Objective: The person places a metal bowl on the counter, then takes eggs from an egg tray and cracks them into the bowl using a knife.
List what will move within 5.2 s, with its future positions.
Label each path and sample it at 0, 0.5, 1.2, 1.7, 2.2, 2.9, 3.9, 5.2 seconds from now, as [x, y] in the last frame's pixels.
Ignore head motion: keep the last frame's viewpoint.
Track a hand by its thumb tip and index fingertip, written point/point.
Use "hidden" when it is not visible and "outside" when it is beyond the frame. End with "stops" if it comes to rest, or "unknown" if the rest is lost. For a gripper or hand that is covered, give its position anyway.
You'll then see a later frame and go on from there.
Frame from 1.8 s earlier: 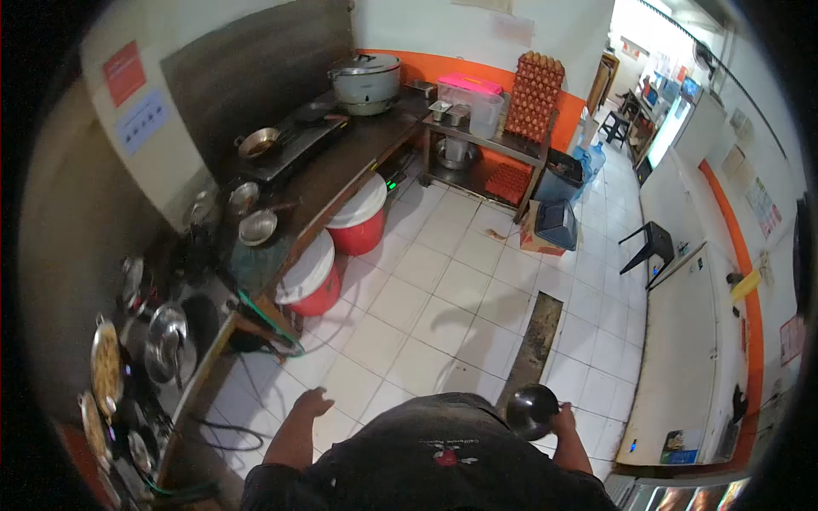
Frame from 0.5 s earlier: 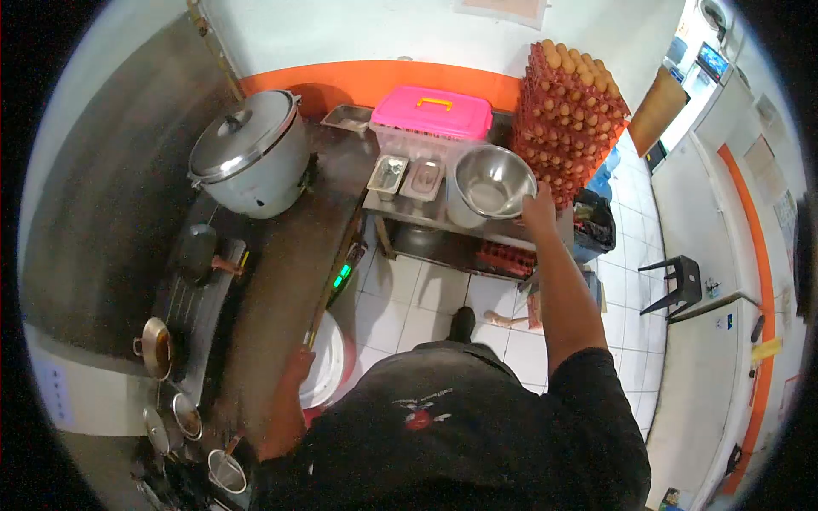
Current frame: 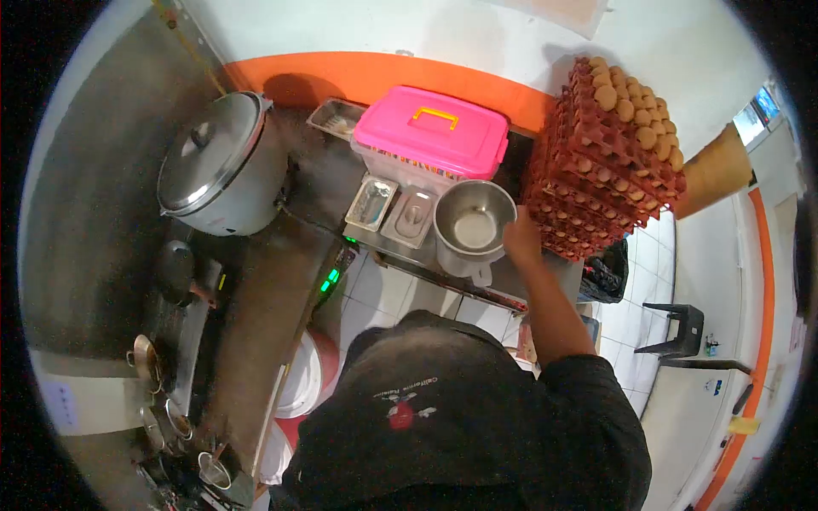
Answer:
metal bowl: [474, 218] [476, 229] [485, 236] [487, 234] [495, 223] stops
black-handled kitchen knife: hidden [552, 290] [552, 290] [552, 290] [552, 290] [542, 282] [515, 214] [526, 184]
brown egg: [606, 97] [606, 97] [606, 97] [606, 97] [606, 97] [606, 97] [492, 205] [491, 205]
left hand: [342, 412]/[334, 407] [366, 265]/[361, 254] [454, 210]/[453, 197] [454, 213]/[452, 200] [465, 206]/[454, 188] [613, 108]/[612, 84] [496, 203]/[496, 197] [493, 198]/[492, 198]
right hand: [510, 223]/[514, 211] [508, 230]/[524, 214] [506, 258]/[521, 248] [511, 252]/[521, 242] [536, 252]/[539, 237] [550, 300]/[548, 291] [532, 261]/[534, 246] [523, 229]/[535, 212]

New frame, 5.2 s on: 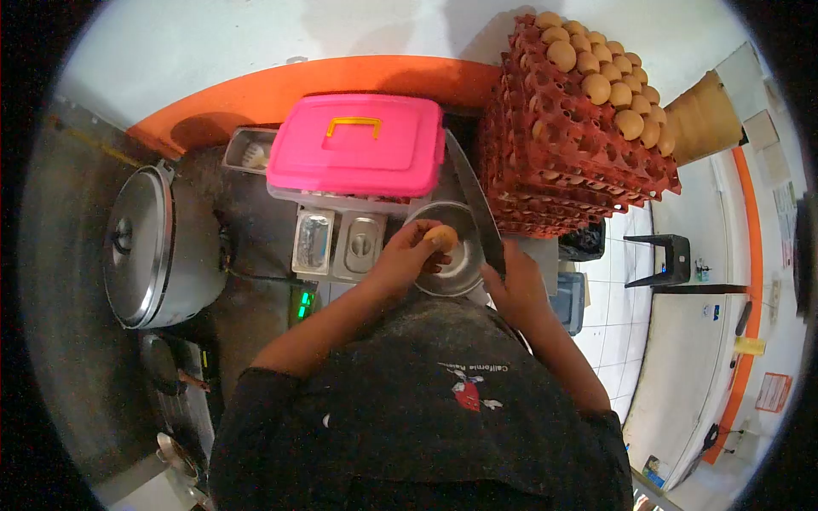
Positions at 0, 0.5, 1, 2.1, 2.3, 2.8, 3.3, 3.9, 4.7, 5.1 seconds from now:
metal bowl: [451, 255] [451, 255] [451, 255] [451, 255] [451, 255] [436, 256] [522, 264] [540, 258] stops
translucent plastic jug: [458, 300] [458, 300] [458, 300] [458, 300] [466, 293] [484, 275] [563, 280] [572, 286] stops
black-handled kitchen knife: [477, 204] [448, 195] [436, 195] [582, 281] [609, 262] [579, 277] [589, 307] [607, 271] [559, 257] [544, 259]
brown egg: [440, 239] [450, 253] [454, 246] [583, 316] [602, 268] hidden hidden hidden hidden hidden
brown egg: [628, 124] [628, 124] [628, 124] [628, 124] [628, 124] [628, 124] [628, 124] [629, 120] [563, 244] [544, 256]
left hand: [440, 237]/[440, 229] [455, 256]/[445, 244] [439, 254]/[443, 227] [577, 304]/[589, 273] [526, 261]/[524, 225] [414, 276]/[396, 256] [496, 292]/[473, 262] [651, 154]/[656, 130] [590, 259]/[576, 237] [566, 266]/[556, 252]
right hand: [484, 270]/[494, 244] [459, 266]/[469, 221] [465, 260]/[469, 222] [584, 320]/[590, 302] [605, 276]/[610, 274] [579, 300]/[584, 290] [576, 337]/[583, 324] [605, 318]/[611, 305] [605, 310]/[603, 291] [591, 311]/[587, 294]

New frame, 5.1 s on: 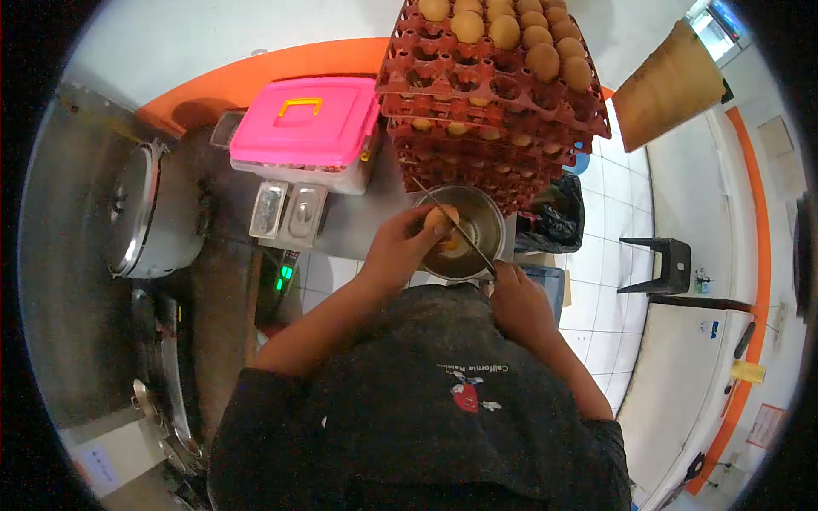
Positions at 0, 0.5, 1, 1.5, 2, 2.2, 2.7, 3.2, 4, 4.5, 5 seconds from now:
black-handled kitchen knife: [458, 229] [477, 212] [460, 180] [444, 183] [503, 188] [542, 213] [642, 231] [561, 219] [492, 236] [466, 236] [481, 197]
brown egg: [441, 220] [446, 233] [452, 238] [455, 230] [477, 247] [507, 272] hidden hidden hidden hidden hidden
brown egg: [542, 61] [542, 61] [542, 61] [542, 61] [542, 61] [542, 61] [542, 61] [542, 61] [443, 213] [440, 226] [457, 248]
left hand: [445, 225]/[445, 212] [442, 234]/[446, 225] [454, 247]/[452, 226] [449, 241]/[451, 218] [468, 241]/[459, 231] [492, 270]/[492, 247] [496, 241]/[499, 202] [523, 63]/[525, 33] [451, 216]/[450, 195] [447, 230]/[448, 219] [455, 255]/[456, 232]
right hand: [500, 290]/[497, 269] [479, 280]/[495, 257] [461, 255]/[478, 224] [465, 247]/[479, 210] [476, 260]/[501, 231] [496, 283]/[525, 259] [609, 249]/[605, 245] [544, 265]/[551, 251] [509, 291]/[514, 251] [486, 290]/[485, 249] [464, 261]/[494, 215]

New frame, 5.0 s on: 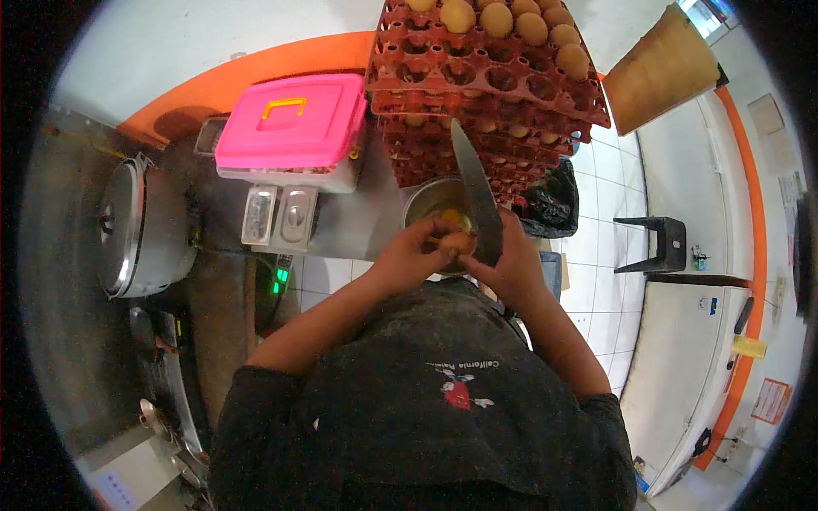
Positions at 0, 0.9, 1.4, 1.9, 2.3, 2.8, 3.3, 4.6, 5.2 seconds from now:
black-handled kitchen knife: [478, 192] [467, 190] [641, 190] [571, 228] [488, 221] [491, 208] [471, 188] [634, 173] [604, 219]
brown egg: [456, 244] [459, 225] [607, 183] hidden hidden hidden hidden hidden hidden
brown egg: [571, 61] [571, 61] [571, 61] [583, 59] [452, 196] [447, 215] [458, 233] [603, 184] hidden
left hand: [455, 252]/[454, 228] [457, 228]/[452, 208] [584, 218]/[598, 182] [586, 61]/[587, 43] [461, 202]/[458, 177] [448, 220]/[450, 200] [458, 243]/[455, 221] [608, 224]/[611, 179] [568, 48]/[585, 30]
right hand: [465, 258]/[492, 209] [478, 245]/[493, 209] [609, 207]/[636, 206] [554, 267]/[573, 245] [508, 276]/[516, 247] [488, 263]/[504, 231] [471, 250]/[491, 207] [609, 199]/[627, 198] [592, 255]/[602, 235]

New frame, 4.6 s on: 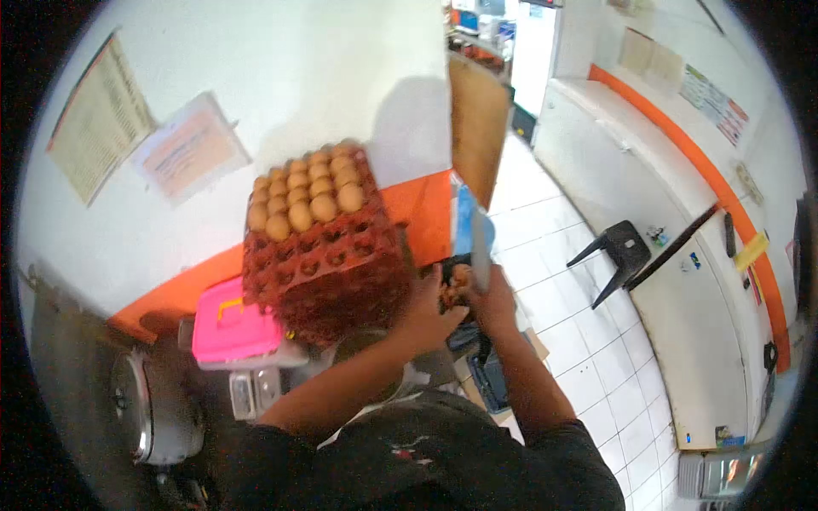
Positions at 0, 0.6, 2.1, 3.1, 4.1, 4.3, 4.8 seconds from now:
black-handled kitchen knife: [481, 249] [482, 301] [351, 353] [340, 342] [463, 312] [437, 315] [375, 357]
brown egg: [350, 198] [349, 193] [340, 375] [352, 367] hidden hidden hidden
brown egg: [323, 207] [323, 207] [323, 207] [323, 207] [326, 202] [317, 195] [337, 349]
left hand: [462, 313]/[449, 274] [348, 206]/[355, 180] [335, 380]/[337, 364] [349, 376]/[345, 356] [322, 207]/[330, 193] [314, 205]/[312, 186] [335, 355]/[331, 341]
right hand: [468, 286]/[488, 273] [485, 338]/[489, 314] [367, 398]/[370, 366] [367, 374]/[361, 341] [459, 353]/[468, 325] [439, 359]/[443, 330] [392, 386]/[389, 367]

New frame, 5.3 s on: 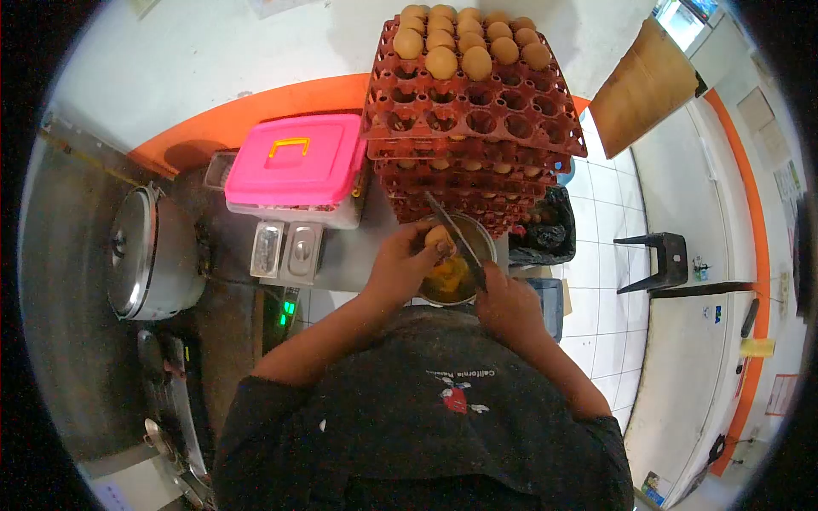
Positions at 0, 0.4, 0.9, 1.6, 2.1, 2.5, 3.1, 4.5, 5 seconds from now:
black-handled kitchen knife: [456, 240] [467, 213] [452, 218] [644, 200] [562, 247] [512, 252] [489, 237] [537, 212] [631, 222]
brown egg: [440, 241] [456, 261] [454, 257] [590, 209] hidden hidden hidden hidden hidden
brown egg: [476, 63] [476, 63] [476, 63] [476, 63] [479, 67] [468, 207] [443, 240] [502, 246] [569, 211]
left hand: [445, 245]/[442, 227] [455, 270]/[452, 249] [450, 261]/[447, 242] [578, 180]/[587, 144] [482, 67]/[493, 44] [471, 220]/[480, 176] [446, 247]/[445, 228] [502, 253]/[492, 232] [507, 106]/[515, 84]
right hand: [481, 296]/[488, 265] [469, 272]/[487, 230] [470, 262]/[479, 228] [613, 221]/[628, 219] [550, 297]/[563, 264] [516, 303]/[526, 268] [489, 295]/[498, 261] [507, 262]/[536, 235] [609, 235]/[617, 239]

